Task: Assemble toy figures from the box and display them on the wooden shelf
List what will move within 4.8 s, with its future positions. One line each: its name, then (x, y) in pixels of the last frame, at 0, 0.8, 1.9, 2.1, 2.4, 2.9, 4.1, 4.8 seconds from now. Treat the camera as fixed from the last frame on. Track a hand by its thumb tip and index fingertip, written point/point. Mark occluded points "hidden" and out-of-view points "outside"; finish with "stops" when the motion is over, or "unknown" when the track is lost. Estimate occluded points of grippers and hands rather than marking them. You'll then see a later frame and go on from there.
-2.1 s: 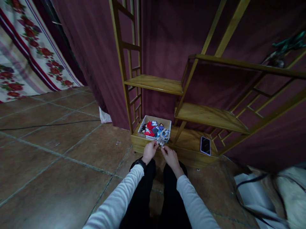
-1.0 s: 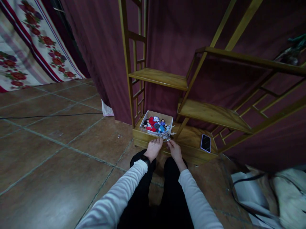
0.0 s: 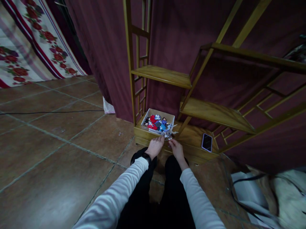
silver toy figure: (168, 134) (165, 135) (163, 138) (164, 137) (166, 136) stops

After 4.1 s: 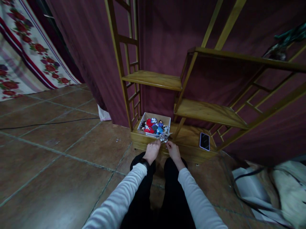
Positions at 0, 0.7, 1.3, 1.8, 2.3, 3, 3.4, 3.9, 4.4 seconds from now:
left hand: (159, 145)/(160, 145) (160, 145)/(159, 144) (159, 144)/(158, 142) (160, 144)/(158, 140) (157, 141)/(158, 141) (155, 141)/(157, 139) (157, 142)/(156, 140) (160, 144)/(159, 142) (160, 144)/(160, 142)

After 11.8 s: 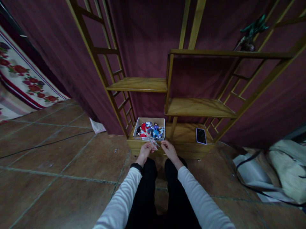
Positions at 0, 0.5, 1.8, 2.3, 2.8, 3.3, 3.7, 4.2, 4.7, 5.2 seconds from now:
silver toy figure: (153, 143) (156, 142) (168, 136) (251, 36) (225, 18) (210, 29) (206, 30) (209, 26) stops
left hand: (155, 145)/(155, 146) (157, 147)/(157, 147) (163, 141)/(165, 138) (248, 51)/(240, 51) (227, 24)/(221, 24) (210, 38)/(206, 36) (207, 41)/(204, 38) (209, 40)/(204, 38) (207, 40)/(203, 39) (210, 41)/(204, 39)
right hand: (163, 145)/(161, 144) (160, 147)/(158, 144) (175, 144)/(171, 143) (278, 48)/(263, 46) (234, 25)/(229, 27) (215, 37)/(212, 39) (215, 43)/(211, 44) (213, 47)/(212, 47) stops

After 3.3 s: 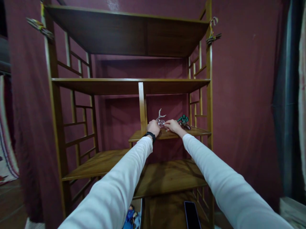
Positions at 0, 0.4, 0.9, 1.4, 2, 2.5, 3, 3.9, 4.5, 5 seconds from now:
left hand: (160, 128)/(158, 126) (158, 130)/(157, 127) (159, 130)/(156, 128) (158, 129)/(157, 127) (160, 130)/(157, 127) (167, 143)/(168, 140) unknown
right hand: (164, 125)/(163, 126) (165, 128)/(164, 128) (165, 130)/(165, 130) (165, 130)/(165, 130) (165, 130)/(166, 129) (170, 135)/(166, 132) outside (129, 212)/(128, 213) (133, 215)/(131, 214) outside/(116, 224)

